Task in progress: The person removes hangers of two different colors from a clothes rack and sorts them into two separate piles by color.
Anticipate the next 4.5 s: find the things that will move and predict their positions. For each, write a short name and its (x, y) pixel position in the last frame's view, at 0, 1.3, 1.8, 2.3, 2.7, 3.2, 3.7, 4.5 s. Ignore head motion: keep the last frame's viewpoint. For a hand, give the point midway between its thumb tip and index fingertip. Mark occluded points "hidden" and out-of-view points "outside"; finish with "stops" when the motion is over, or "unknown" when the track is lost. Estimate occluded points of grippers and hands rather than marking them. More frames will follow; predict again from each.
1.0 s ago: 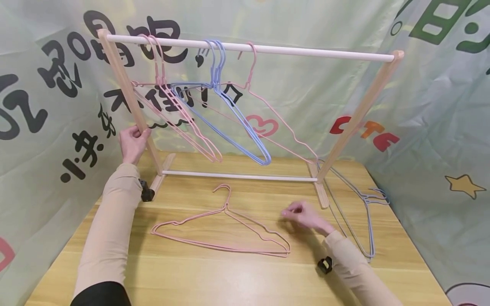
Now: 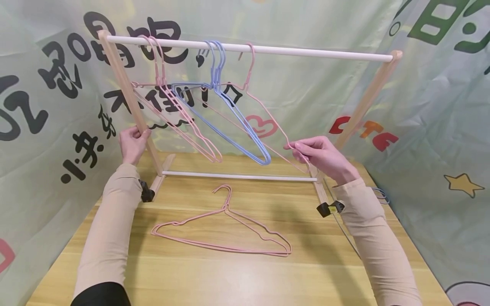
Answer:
pink wire hanger: (250, 119) (249, 117) (257, 107) (261, 104) (264, 105) (268, 115) (276, 140) (272, 195)
right hand: (295, 148) (300, 148) (305, 146) (309, 149) (312, 151) (315, 161) (317, 177) (310, 208)

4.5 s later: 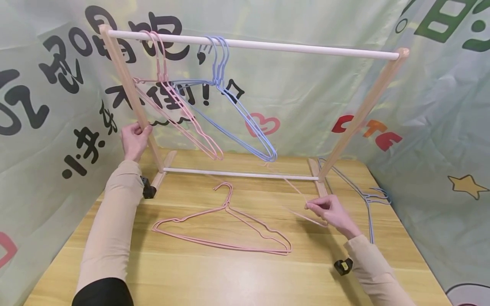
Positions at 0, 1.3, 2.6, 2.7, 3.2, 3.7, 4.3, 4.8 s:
pink wire hanger: (273, 194) (221, 230) stops
blue wire hanger: (227, 113) (227, 113) (231, 114) (234, 112) (242, 108) (246, 103) (250, 105) (270, 120)
right hand: (312, 207) (287, 171) (274, 140) (275, 142) (284, 144) (285, 145) (287, 148) (305, 168)

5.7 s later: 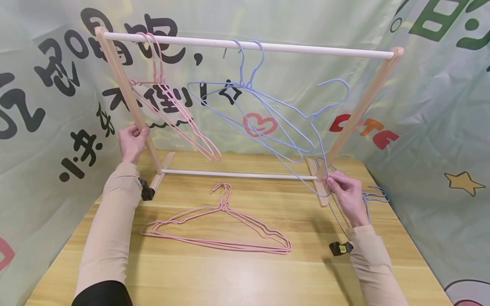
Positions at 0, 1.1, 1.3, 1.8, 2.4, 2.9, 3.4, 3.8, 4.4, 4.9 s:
blue wire hanger: (291, 139) (271, 119) (266, 118) (256, 116) (256, 115) (259, 113) (258, 113) (263, 112) (263, 112) (270, 109)
blue wire hanger: (251, 112) (251, 112) (251, 112) (251, 112) (249, 110) (253, 108) (253, 108) (256, 106) (256, 106) (261, 105)
right hand: (330, 178) (317, 151) (311, 149) (301, 144) (307, 139) (314, 133) (313, 133) (318, 128) (319, 126) (336, 117)

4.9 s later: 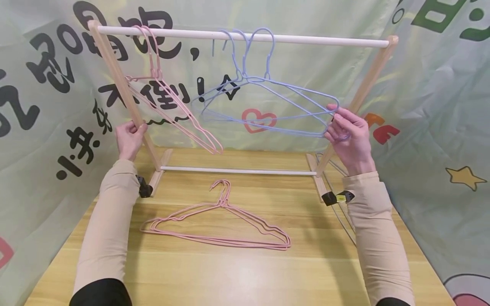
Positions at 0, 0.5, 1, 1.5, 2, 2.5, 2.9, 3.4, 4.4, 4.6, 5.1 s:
blue wire hanger: (268, 105) (271, 104) (275, 102) (273, 102) (270, 103) (268, 103) (265, 102) (259, 180) (259, 180) (259, 180) (259, 185)
blue wire hanger: (259, 100) (261, 99) (265, 97) (263, 96) (258, 99) (258, 99) (256, 99) (257, 100) (238, 107) stops
right hand: (336, 112) (334, 115) (342, 113) (338, 113) (332, 114) (339, 107) (338, 116) (340, 107) (302, 167) (295, 187) (291, 197)

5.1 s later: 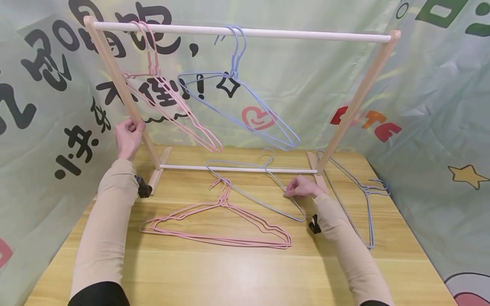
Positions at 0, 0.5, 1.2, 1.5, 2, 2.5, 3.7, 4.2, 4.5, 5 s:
blue wire hanger: (260, 184) (265, 182) (306, 181) (345, 166) (383, 158) (379, 164) (353, 198) stops
right hand: (292, 196) (297, 190) (345, 196) (371, 199) (391, 201) (391, 201) (377, 211) (309, 149) (287, 129) (286, 130)

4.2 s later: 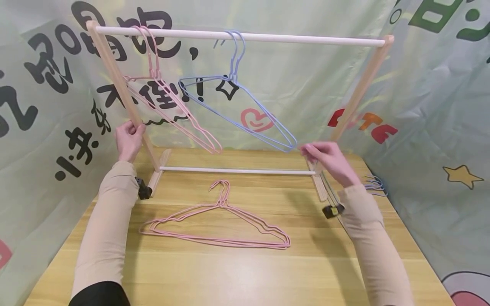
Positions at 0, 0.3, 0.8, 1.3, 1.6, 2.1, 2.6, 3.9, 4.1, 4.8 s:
blue wire hanger: (238, 108) (238, 107) (241, 111) (242, 109) (241, 109) (243, 108) (246, 108) (248, 106) (252, 104) (259, 102)
blue wire hanger: (234, 109) (234, 109) (234, 109) (238, 110) (236, 110) (237, 109) (241, 108) (244, 107) stops
right hand: (307, 150) (285, 130) (284, 131) (285, 133) (289, 133) (300, 142) (302, 142) (310, 131) (316, 124) (337, 117)

